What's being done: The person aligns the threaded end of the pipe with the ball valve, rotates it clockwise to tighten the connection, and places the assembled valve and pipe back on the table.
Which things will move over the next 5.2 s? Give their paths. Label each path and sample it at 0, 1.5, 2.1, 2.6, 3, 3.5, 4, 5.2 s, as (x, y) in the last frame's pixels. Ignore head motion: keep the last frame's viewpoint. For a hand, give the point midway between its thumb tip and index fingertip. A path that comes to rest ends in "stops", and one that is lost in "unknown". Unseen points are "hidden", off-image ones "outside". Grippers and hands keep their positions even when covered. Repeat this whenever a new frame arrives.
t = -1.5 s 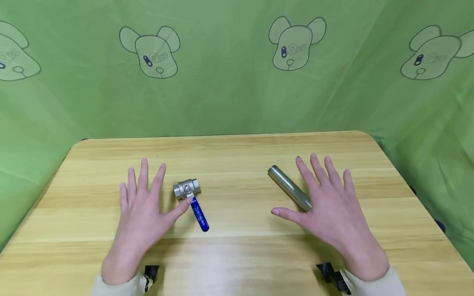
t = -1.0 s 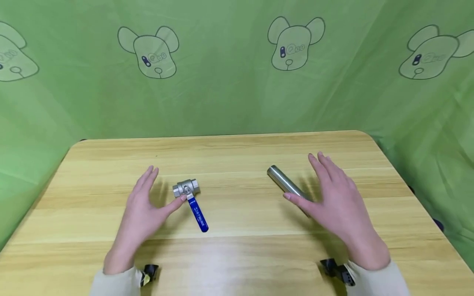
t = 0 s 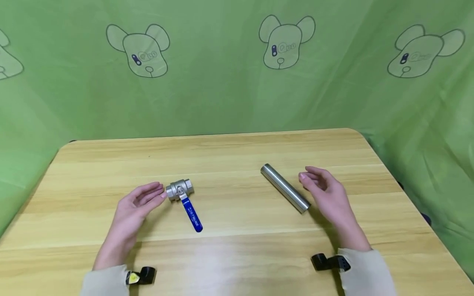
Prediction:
steel ball valve with blue handle: (181, 192) (181, 192) (180, 191) (181, 192) (181, 189) (180, 188) (180, 185) (203, 195)
threaded steel pipe: (285, 188) (285, 188) (285, 188) (285, 187) (288, 187) (285, 185) (276, 185) (249, 190)
left hand: (175, 187) (185, 190) (189, 189) (190, 190) (190, 189) (190, 188) (189, 185) (211, 191)
right hand: (315, 170) (310, 180) (304, 186) (300, 191) (301, 193) (303, 190) (298, 186) (275, 185)

